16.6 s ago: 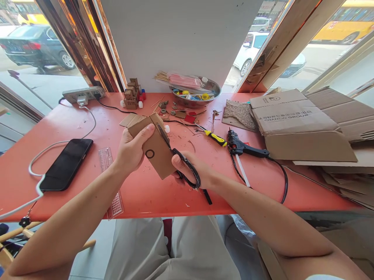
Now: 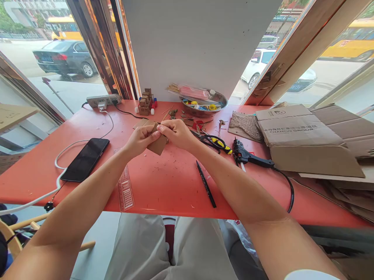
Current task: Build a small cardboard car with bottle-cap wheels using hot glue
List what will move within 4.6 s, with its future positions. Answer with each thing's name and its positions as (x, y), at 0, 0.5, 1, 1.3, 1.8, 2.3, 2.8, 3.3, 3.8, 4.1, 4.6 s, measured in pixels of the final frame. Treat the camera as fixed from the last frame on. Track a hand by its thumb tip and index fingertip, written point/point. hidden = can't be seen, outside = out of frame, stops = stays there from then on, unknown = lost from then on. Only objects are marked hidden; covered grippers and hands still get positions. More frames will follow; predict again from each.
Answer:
small cardboard piece with circle mark: (157, 141) (155, 145) (155, 137) (154, 135) (151, 135) (160, 116) (161, 116) (171, 109) (165, 125) (163, 126) (162, 127)
left hand: (168, 136)/(155, 141) (165, 136)/(158, 140) (163, 128)/(162, 135) (161, 126)/(157, 132) (158, 122)/(156, 126) (156, 123)/(160, 126) (166, 130)/(162, 131) (159, 131)/(155, 120) (158, 142)/(157, 126) (159, 143)/(160, 131) (160, 144)/(161, 130)
right hand: (154, 126)/(168, 134) (146, 123)/(166, 135) (153, 115)/(163, 132) (155, 114)/(159, 132) (151, 132)/(143, 124) (156, 116)/(159, 127) (156, 113)/(166, 124) (167, 111)/(172, 121) (165, 125)/(168, 130) (163, 126)/(168, 131) (160, 126)/(172, 131)

